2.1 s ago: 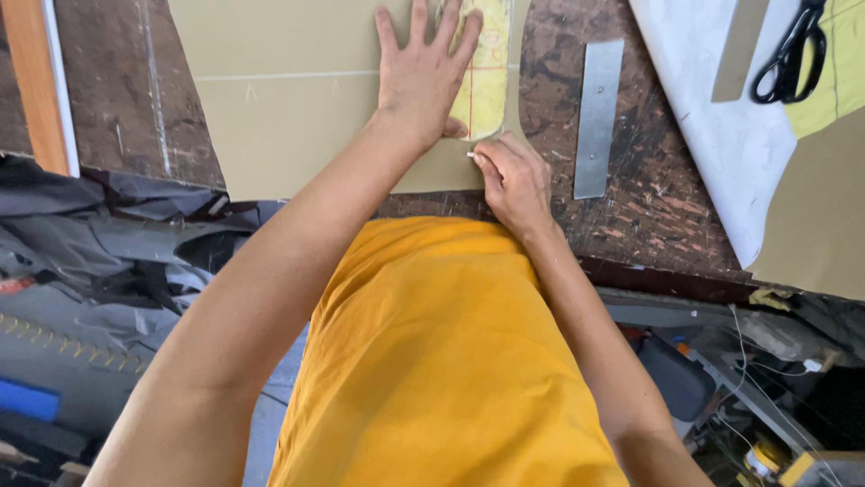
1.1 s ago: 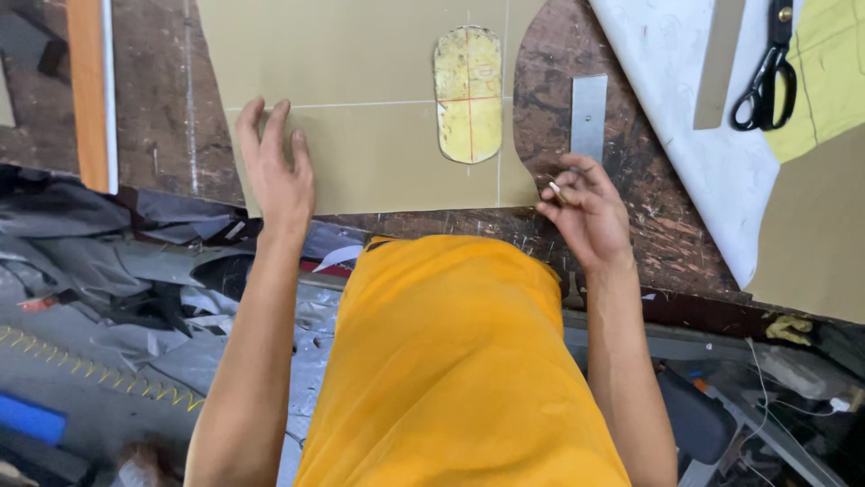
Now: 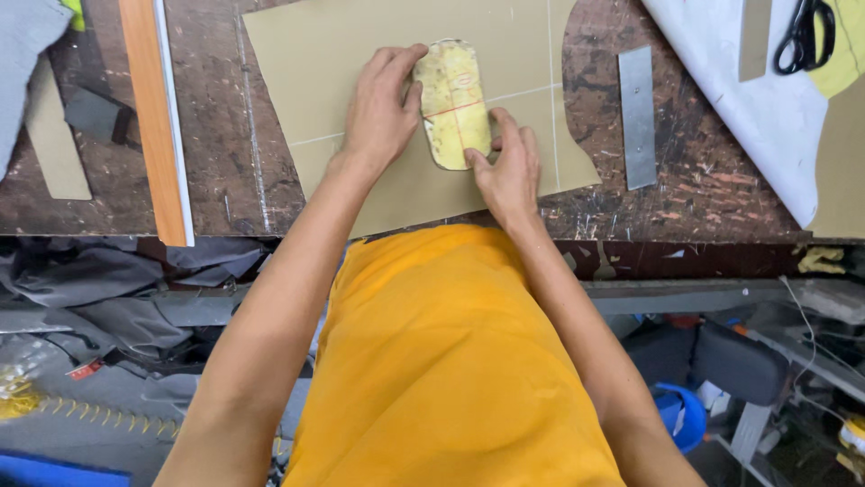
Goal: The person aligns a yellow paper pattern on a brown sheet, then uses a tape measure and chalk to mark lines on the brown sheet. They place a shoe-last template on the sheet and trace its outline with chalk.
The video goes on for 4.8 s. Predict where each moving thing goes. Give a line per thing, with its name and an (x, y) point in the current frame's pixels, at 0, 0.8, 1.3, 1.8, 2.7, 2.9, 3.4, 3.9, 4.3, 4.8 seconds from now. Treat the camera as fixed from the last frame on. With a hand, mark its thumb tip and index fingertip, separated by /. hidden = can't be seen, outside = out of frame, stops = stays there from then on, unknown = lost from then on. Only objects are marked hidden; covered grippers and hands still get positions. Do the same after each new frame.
left hand: (417, 88)/(422, 47) (432, 147)/(410, 59) (433, 139)/(416, 58) (438, 141)/(417, 55) (435, 140)/(408, 54) (436, 142)/(411, 56) (441, 145)/(445, 82) (446, 163)/(444, 80) (446, 163)/(443, 81) (439, 167)/(446, 88)
right hand: (470, 155)/(497, 108) (464, 154)/(476, 113) (462, 151)/(485, 107) (464, 144)/(484, 102) (459, 151)/(482, 105) (459, 152)/(482, 106) (459, 152)/(482, 108) (459, 151)/(480, 107) (460, 151)/(479, 105) (496, 225)/(485, 217)

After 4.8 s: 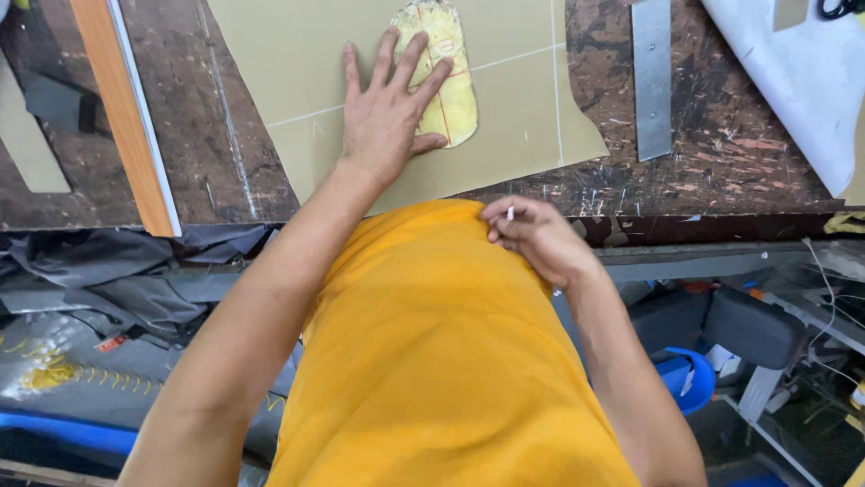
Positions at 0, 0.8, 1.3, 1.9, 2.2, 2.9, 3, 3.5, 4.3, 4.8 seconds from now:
yellow oval template: (438, 76) (440, 84) (439, 87) (438, 85) (435, 87) (428, 89) (429, 93) (433, 89) (314, 55) (224, 22)
white chalk stick: (511, 212) (465, 168) (448, 162) (453, 173) (470, 99) (404, 12) (401, 6) outside hidden hidden
long tan ruler strip: (791, 14) (791, 14) (791, 14) (791, 14) (791, 14) (791, 14) (791, 14) (791, 14) outside outside
left hand: (440, 151)/(447, 63) (434, 152)/(444, 58) (432, 154)/(442, 59) (433, 150)/(444, 52) (434, 153)/(424, 40) (430, 155)/(417, 50) (430, 156)/(417, 50) (432, 157)/(425, 47) (246, 47)/outside (342, 97)/(327, 41)
right hand: (501, 214)/(489, 204) (464, 173)/(462, 159) (455, 164)/(450, 156) (460, 164)/(458, 159) (470, 97)/(468, 89) (410, 8)/(410, 1) (410, 5)/outside outside (772, 7)/outside (716, 135)/(745, 119)

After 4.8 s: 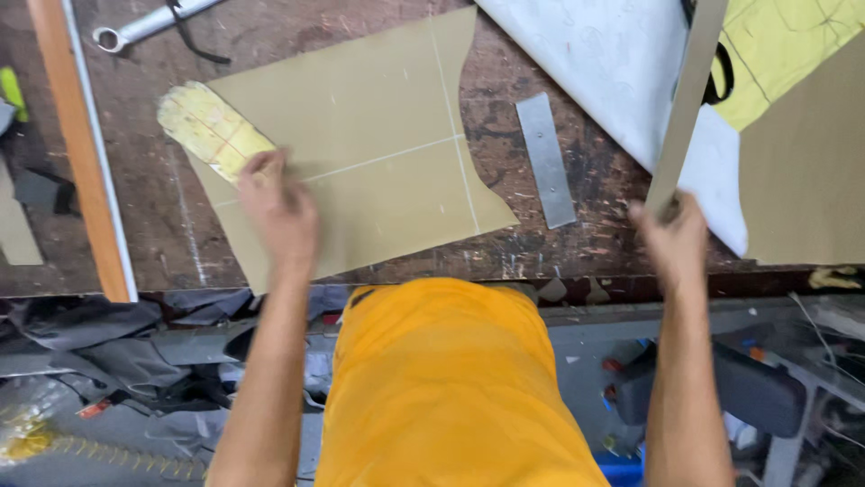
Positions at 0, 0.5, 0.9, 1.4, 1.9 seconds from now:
yellow oval template: (219, 134) (295, 130) stops
long tan ruler strip: (689, 95) (479, 159) (490, 170) (498, 177) (498, 183)
left hand: (299, 182)/(284, 145) (445, 117)/(439, 81) (450, 114)/(444, 79) (450, 113)/(442, 94) (445, 117)/(441, 96)
right hand: (636, 210)/(665, 196) (491, 291)/(517, 261) (484, 299)/(508, 267) (478, 302)/(502, 267) (475, 304)/(497, 268)

